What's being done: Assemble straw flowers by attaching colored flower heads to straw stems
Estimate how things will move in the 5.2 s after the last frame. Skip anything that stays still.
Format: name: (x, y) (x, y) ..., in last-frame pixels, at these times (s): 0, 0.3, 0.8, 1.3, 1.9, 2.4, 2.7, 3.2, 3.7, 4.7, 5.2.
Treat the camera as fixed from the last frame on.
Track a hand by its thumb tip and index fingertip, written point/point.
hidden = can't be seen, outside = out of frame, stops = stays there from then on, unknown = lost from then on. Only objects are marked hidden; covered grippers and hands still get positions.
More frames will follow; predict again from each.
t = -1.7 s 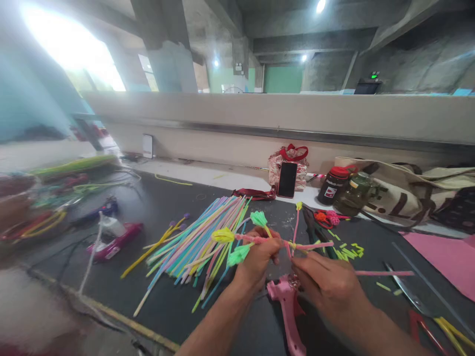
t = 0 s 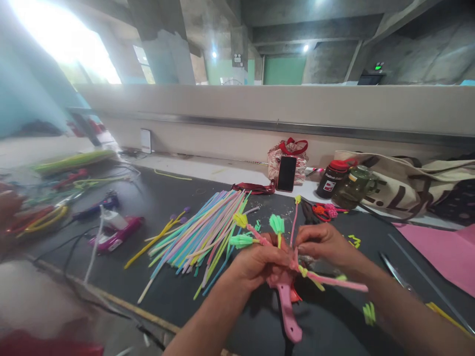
pink pipe-cleaner flower stem with yellow and green buds: (273, 249) (267, 241) (269, 243) (269, 242) (266, 225) (270, 212) (263, 214) (264, 221) (263, 218) (264, 219) (255, 221)
black-handled pliers: (310, 215) (310, 215) (310, 215) (310, 215) (310, 215) (310, 215) (310, 215) (310, 215) (310, 215) (345, 234) (377, 241)
left hand: (291, 263)/(284, 265) (283, 242)/(279, 243) (285, 243)/(278, 246) (284, 256)/(283, 257) (280, 229)/(277, 231) (286, 219)/(289, 221) (280, 219)/(276, 218) (280, 223)/(272, 224) (284, 220)/(273, 221) (284, 223)/(272, 221) (275, 223)/(264, 225)
right hand: (299, 249)/(300, 254) (303, 246)/(300, 251) (299, 265)/(292, 270) (300, 251)/(303, 257) (289, 233)/(294, 239) (291, 219)/(292, 225) (285, 222)/(284, 224) (286, 235)/(280, 236) (287, 242)/(283, 247) (360, 242)/(356, 245) unknown

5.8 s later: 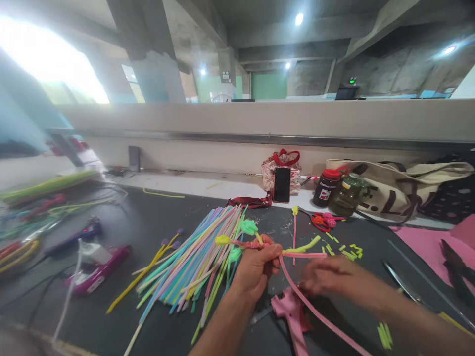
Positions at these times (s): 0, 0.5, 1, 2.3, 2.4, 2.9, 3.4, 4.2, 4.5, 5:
pink pipe-cleaner flower stem with yellow and green buds: (260, 247) (258, 252) (261, 253) (258, 251) (256, 250) (262, 255) (257, 252) (271, 258) (276, 263) (274, 256)
left hand: (282, 247)/(271, 249) (280, 260)/(269, 260) (284, 262)/(278, 263) (278, 258)/(275, 260) (276, 253)/(272, 256) (282, 261)/(272, 259) (278, 253)/(272, 258) (294, 271)/(282, 268) (301, 282)/(293, 280) (295, 261)/(284, 260)
right hand: (320, 273)/(318, 281) (285, 259)/(287, 268) (289, 251)/(292, 260) (287, 254)/(291, 260) (287, 261)/(288, 268) (289, 261)/(286, 266) (290, 261)/(289, 268) (299, 265)/(295, 269) (307, 271)/(305, 274) (299, 269)/(300, 273)

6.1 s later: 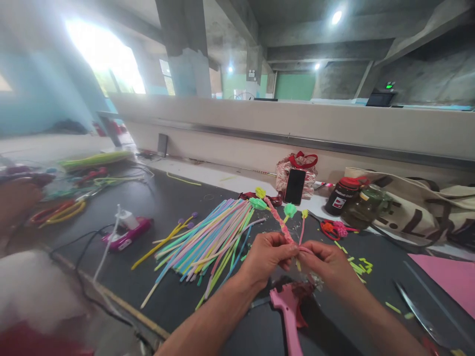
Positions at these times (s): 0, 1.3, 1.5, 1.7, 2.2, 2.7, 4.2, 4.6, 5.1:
pink pipe-cleaner flower stem with yellow and green buds: (284, 228) (286, 232) (290, 230) (293, 232) (304, 240) (307, 240) (308, 238) (314, 235) (313, 236)
left hand: (301, 247)/(294, 252) (304, 248)/(304, 253) (308, 248)/(306, 256) (313, 254)/(316, 252) (319, 261)/(323, 258) (325, 263)/(322, 264) (315, 261)/(315, 272) (308, 270)/(312, 279) (310, 264)/(317, 277)
right hand: (298, 254)/(300, 266) (305, 263)/(305, 274) (307, 264)/(306, 275) (310, 262)/(308, 271) (319, 268)/(319, 281) (322, 267)/(319, 276) (319, 271)/(314, 279) (310, 253)/(310, 252) (315, 250)/(310, 254)

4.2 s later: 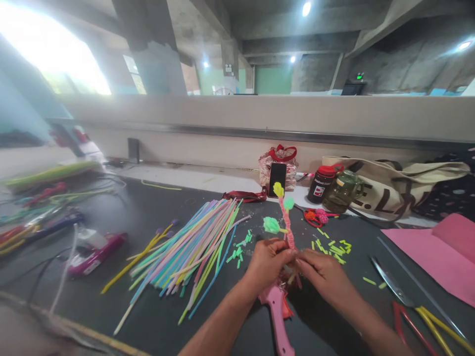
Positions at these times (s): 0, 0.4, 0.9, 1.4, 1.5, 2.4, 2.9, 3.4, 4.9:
pink pipe-cleaner flower stem with yellow and green buds: (288, 230) (293, 227) (292, 228) (291, 225) (292, 229) (282, 226) (278, 221) (287, 233) (274, 232)
left hand: (295, 252)/(295, 263) (289, 261)/(293, 270) (290, 256)/(298, 267) (289, 258)/(292, 272) (290, 257)/(291, 271) (293, 244)/(294, 250) (295, 230)/(291, 231) (302, 246)/(302, 252) (294, 239)/(287, 246)
right hand: (299, 261)/(296, 269) (288, 245)/(290, 244) (293, 242)/(290, 246) (294, 238)/(290, 236) (297, 231)/(291, 230) (302, 255)/(304, 270) (297, 265)/(287, 265) (300, 253)/(296, 260) (296, 250)/(291, 255)

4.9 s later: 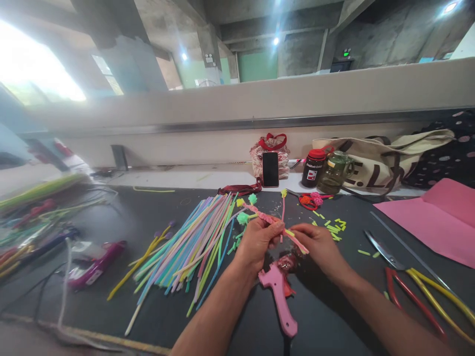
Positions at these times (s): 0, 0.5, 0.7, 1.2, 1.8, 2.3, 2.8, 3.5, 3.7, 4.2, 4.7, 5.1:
pink pipe-cleaner flower stem with yellow and green buds: (269, 220) (266, 214) (262, 212) (267, 217) (263, 214) (256, 212) (257, 217) (261, 221) (258, 220) (228, 220) (235, 220) (254, 220)
left hand: (287, 223)/(281, 231) (281, 224)/(281, 228) (279, 218)/(279, 222) (285, 224)/(280, 230) (279, 225)/(278, 227) (272, 211)/(269, 218) (276, 224)/(271, 227) (281, 234)/(275, 233) (276, 235)/(269, 232) (247, 230)/(242, 230) (250, 235)/(245, 233) (267, 242)/(264, 231)
right hand: (292, 234)/(288, 239) (295, 232)/(289, 238) (287, 245)/(279, 242) (289, 226)/(284, 229) (289, 228)/(284, 232) (282, 243)/(273, 236) (288, 223)/(282, 224) (286, 228)/(283, 228) (285, 218)/(279, 217) (269, 185)/(259, 193) (253, 225)/(249, 223) (272, 237)/(270, 246)

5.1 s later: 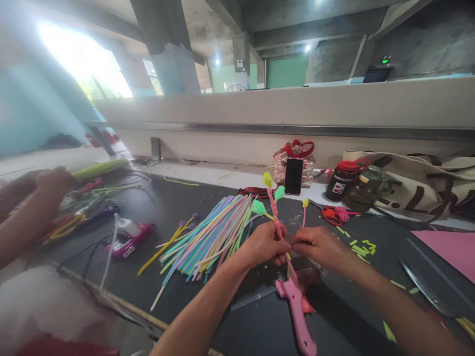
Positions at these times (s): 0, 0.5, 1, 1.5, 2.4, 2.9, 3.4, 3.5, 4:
pink pipe-cleaner flower stem with yellow and green buds: (278, 225) (307, 226) (315, 229) (321, 226) (321, 236) (324, 237) (319, 235) (321, 235) (324, 237)
left hand: (290, 250)/(288, 238) (315, 256)/(314, 234) (318, 252)/(314, 233) (318, 252)/(315, 232) (319, 256)/(312, 245) (323, 263)/(317, 250) (322, 255)/(317, 242) (322, 255)/(319, 241) (322, 255)/(318, 247)
right hand: (296, 247)/(293, 256) (305, 233)/(303, 239) (314, 228)/(314, 236) (314, 238)/(315, 242) (321, 227)/(315, 236) (323, 229)/(318, 235) (325, 230)/(314, 243) (324, 237)/(317, 250) (322, 257)/(318, 258)

